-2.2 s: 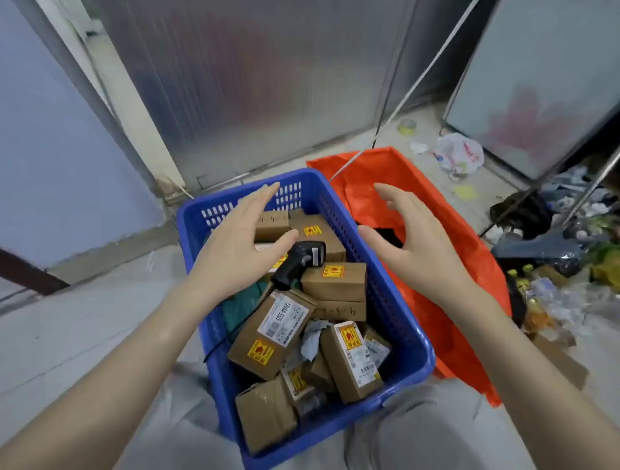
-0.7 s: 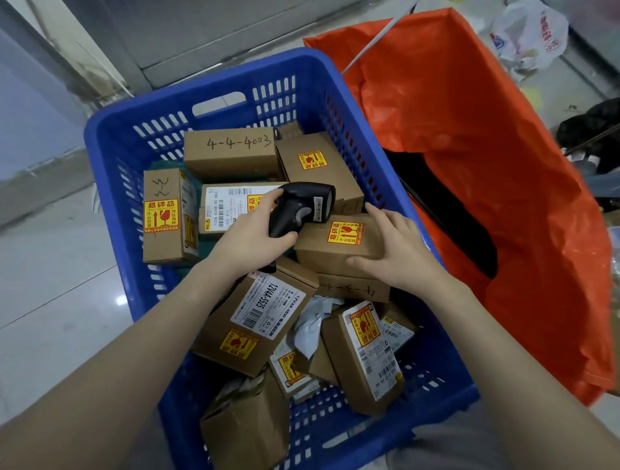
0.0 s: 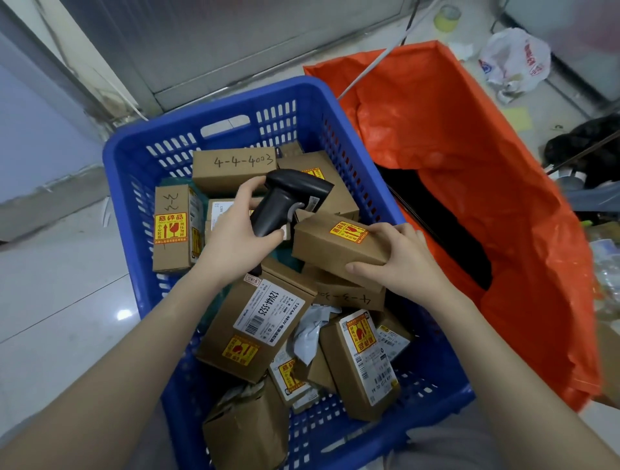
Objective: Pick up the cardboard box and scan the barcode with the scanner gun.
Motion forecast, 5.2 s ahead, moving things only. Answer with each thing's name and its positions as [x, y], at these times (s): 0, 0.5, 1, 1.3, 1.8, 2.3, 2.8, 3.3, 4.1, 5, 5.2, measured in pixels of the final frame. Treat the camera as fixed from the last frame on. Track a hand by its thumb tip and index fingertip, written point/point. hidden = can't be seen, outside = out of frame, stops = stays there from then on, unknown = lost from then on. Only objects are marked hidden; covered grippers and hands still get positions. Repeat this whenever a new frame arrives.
black barcode scanner gun: [283, 201] [243, 188] [260, 194] [263, 198] [276, 210] [274, 204] [267, 199] [270, 200] [269, 200] [262, 199] [268, 209]
small cardboard box with shipping label and fragile stickers: [342, 249] [354, 222] [333, 222] [323, 227] [345, 237] [355, 221] [356, 222] [354, 223] [354, 223] [340, 231] [340, 243]
left hand: [285, 229]/[269, 172] [270, 215]/[258, 198] [286, 231]/[283, 199] [288, 229]/[284, 203] [300, 227]/[295, 205] [301, 213]/[296, 213] [298, 208]/[290, 209] [299, 210]/[291, 213] [299, 213]/[290, 213] [283, 214]/[274, 194] [287, 225]/[281, 203]
right hand: [346, 262]/[362, 224] [385, 210]/[358, 233] [365, 218]/[336, 225] [356, 229]/[337, 222] [338, 239]/[357, 221] [353, 212]/[378, 202] [345, 219]/[378, 203] [345, 218]/[377, 204] [347, 216]/[386, 205] [358, 211]/[373, 211] [355, 217]/[355, 221]

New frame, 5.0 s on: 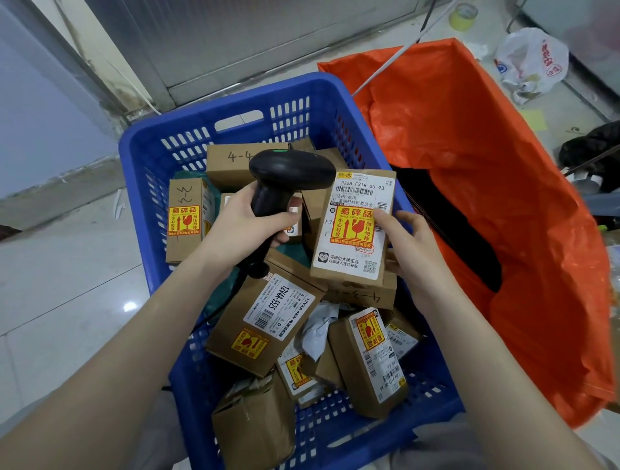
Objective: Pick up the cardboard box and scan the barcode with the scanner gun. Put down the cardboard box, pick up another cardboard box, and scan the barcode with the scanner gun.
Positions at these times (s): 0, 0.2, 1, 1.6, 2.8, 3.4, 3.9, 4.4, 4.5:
black barcode scanner gun: [277, 194] [282, 204] [303, 217] [283, 200] [280, 209] [257, 227] [252, 235] [250, 228] [249, 224]
small cardboard box with shipping label and fragile stickers: [354, 228] [352, 240] [356, 253] [354, 241] [350, 257] [342, 257] stops
left hand: [299, 209]/[290, 189] [302, 220]/[296, 198] [319, 243]/[317, 211] [296, 220]/[291, 190] [287, 229]/[285, 200] [268, 249]/[266, 224] [262, 258]/[261, 231] [264, 251]/[262, 222] [264, 242]/[260, 217]
right hand: [373, 208]/[387, 209] [370, 214]/[369, 219] [314, 256]/[377, 198] [345, 267]/[365, 209] [342, 257]/[345, 224] [293, 279]/[291, 239] [284, 289]/[288, 247] [276, 292]/[289, 266] [273, 285]/[287, 261]

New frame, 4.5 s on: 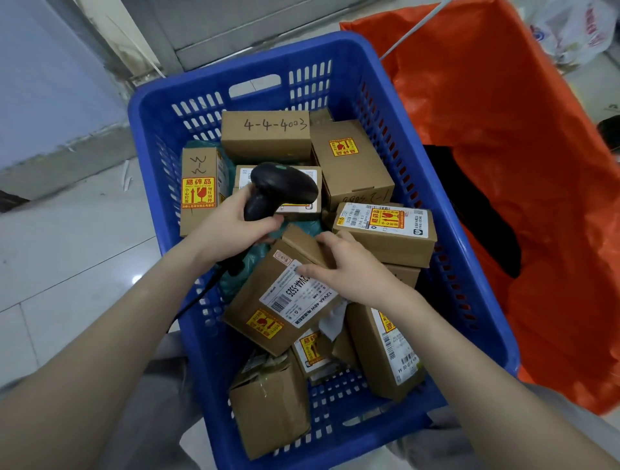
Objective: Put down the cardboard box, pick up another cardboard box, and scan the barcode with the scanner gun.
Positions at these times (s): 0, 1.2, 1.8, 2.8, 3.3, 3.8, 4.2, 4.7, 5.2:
black barcode scanner gun: [269, 198] [258, 149] [266, 152] [277, 158] [277, 159] [278, 159] [277, 158] [273, 155] [255, 147]
flat cardboard box labeled 12V4A-5525: [283, 292] [347, 180] [357, 168] [381, 156] [382, 156] [381, 157] [381, 158] [380, 159] [355, 167]
left hand: [285, 217]/[280, 191] [283, 160]/[276, 160] [293, 161]/[286, 159] [302, 167]/[294, 170] [302, 168]/[295, 173] [304, 167]/[289, 176] [302, 165]/[289, 173] [300, 159]/[291, 161] [282, 151]/[274, 144]
right hand: [294, 263]/[307, 239] [379, 181]/[394, 170] [377, 181]/[394, 164] [389, 166]/[416, 144] [390, 164]/[415, 144] [390, 165]/[416, 146] [391, 165]/[417, 146] [396, 161]/[416, 142] [402, 153]/[432, 135]

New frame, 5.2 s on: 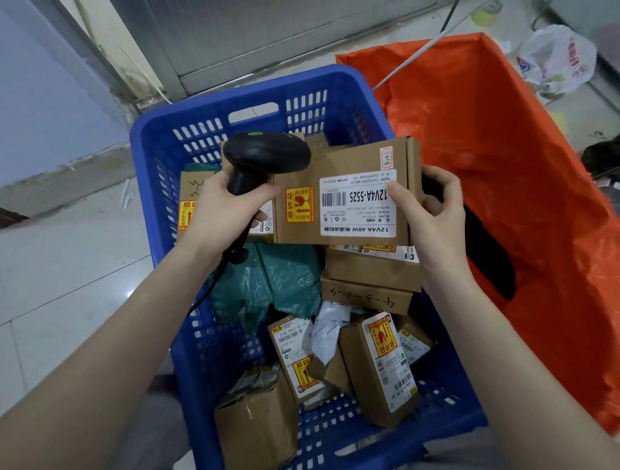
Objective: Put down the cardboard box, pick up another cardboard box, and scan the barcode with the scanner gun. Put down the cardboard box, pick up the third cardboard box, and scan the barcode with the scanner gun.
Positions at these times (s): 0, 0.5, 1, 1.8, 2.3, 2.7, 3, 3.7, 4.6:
black barcode scanner gun: [251, 175] [255, 181] [272, 205] [247, 200] [234, 195] [240, 187] [239, 173] [289, 179] [289, 171]
flat cardboard box labeled 12V4A-5525: [347, 195] [310, 278] [304, 297] [298, 311] stops
small cardboard box with white label and yellow sticker: [263, 222] [263, 222] [263, 222] [263, 222] [264, 206] [262, 202] [276, 184] [379, 221] [369, 210]
left hand: [277, 179]/[269, 172] [278, 186]/[271, 179] [290, 212]/[282, 205] [270, 209]/[265, 205] [259, 202]/[253, 198] [260, 192]/[257, 188] [264, 177]/[256, 170] [320, 188]/[314, 179] [318, 181]/[313, 170]
right hand: [391, 183]/[420, 165] [328, 231]/[333, 207] [314, 247]/[326, 234] [319, 225]/[324, 190] [302, 233]/[303, 176] [287, 229]/[296, 176] [304, 218]/[325, 157] [347, 247]/[389, 180] [356, 216]/[373, 199]

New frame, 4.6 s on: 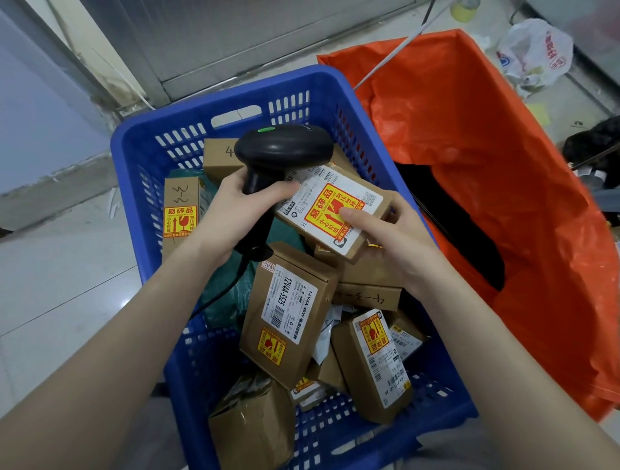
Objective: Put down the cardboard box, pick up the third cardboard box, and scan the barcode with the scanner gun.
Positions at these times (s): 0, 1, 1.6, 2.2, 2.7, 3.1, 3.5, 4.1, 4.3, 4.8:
black barcode scanner gun: [268, 173] [277, 178] [277, 180] [280, 182] [280, 182] [278, 180] [273, 179] [261, 182] [249, 184] [215, 196]
small cardboard box with white label and yellow sticker: [332, 209] [358, 188] [358, 187] [361, 187] [362, 188] [361, 188] [359, 190] [329, 201] [309, 205] [268, 216]
left hand: [298, 181]/[292, 171] [302, 185]/[295, 185] [303, 186]/[296, 185] [302, 189]/[294, 189] [302, 189]/[294, 189] [304, 186]/[295, 182] [298, 184]/[292, 182] [291, 187]/[287, 184] [277, 188]/[274, 186] [243, 197]/[238, 201]
right hand: [339, 215]/[355, 197] [355, 201]/[394, 177] [357, 200]/[395, 175] [361, 199]/[398, 176] [361, 199]/[399, 176] [360, 200]/[399, 176] [362, 200]/[411, 171] [358, 182]/[374, 188] [338, 198]/[356, 185] [288, 200]/[291, 203]

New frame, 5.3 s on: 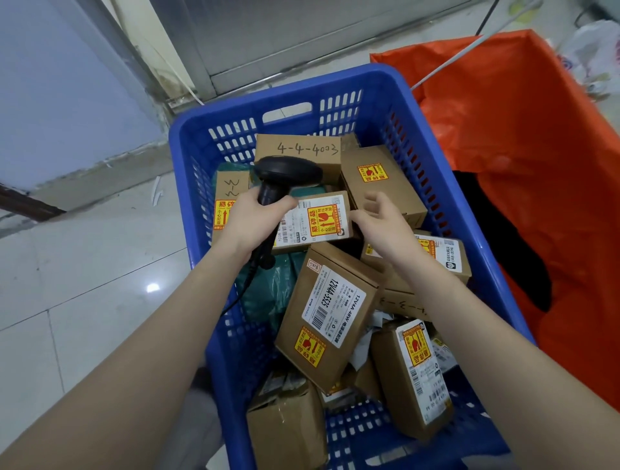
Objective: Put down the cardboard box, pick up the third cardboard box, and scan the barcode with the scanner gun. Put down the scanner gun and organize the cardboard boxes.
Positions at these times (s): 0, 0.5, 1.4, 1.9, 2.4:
black barcode scanner gun: [276, 191] [363, 255] [418, 337] [399, 337] [397, 333]
left hand: [297, 197]/[289, 203] [385, 275]/[365, 231] [383, 364]/[380, 322] [372, 362]/[363, 322] [375, 360]/[365, 312]
right hand: [349, 209]/[361, 189] [394, 225]/[406, 177] [457, 323]/[455, 327] [431, 326]/[429, 319] [424, 330]/[425, 306]

